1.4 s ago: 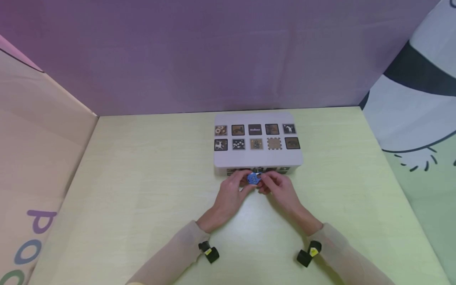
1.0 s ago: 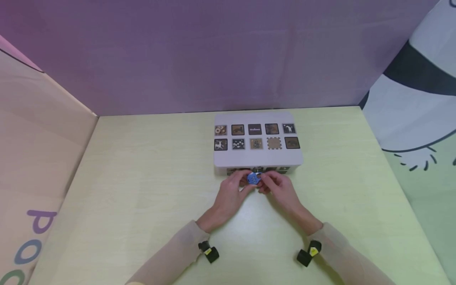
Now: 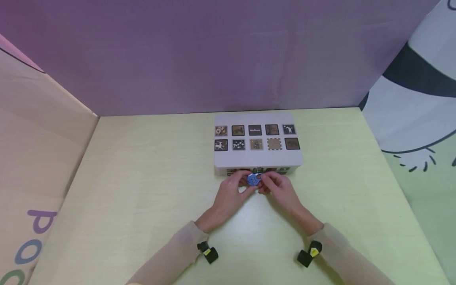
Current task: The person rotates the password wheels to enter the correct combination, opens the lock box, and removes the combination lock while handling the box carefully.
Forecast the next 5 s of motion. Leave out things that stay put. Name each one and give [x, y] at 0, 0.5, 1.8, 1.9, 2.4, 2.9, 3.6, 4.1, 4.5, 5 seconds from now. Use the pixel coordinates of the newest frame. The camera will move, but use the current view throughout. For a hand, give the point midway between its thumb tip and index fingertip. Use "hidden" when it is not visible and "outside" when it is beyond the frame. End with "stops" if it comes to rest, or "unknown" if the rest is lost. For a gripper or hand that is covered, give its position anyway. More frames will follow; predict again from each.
small blue combination padlock: [254, 180] [254, 181] [253, 182] [253, 182] [252, 182] [250, 182] [247, 184] [243, 186] [240, 187] [238, 188]
left hand: [256, 181] [252, 178] [251, 180] [250, 179] [249, 180] [248, 181] [244, 183] [240, 184] [237, 186] [234, 187]
right hand: [261, 179] [261, 179] [258, 180] [258, 181] [257, 182] [255, 182] [251, 185] [247, 187] [244, 188] [241, 188]

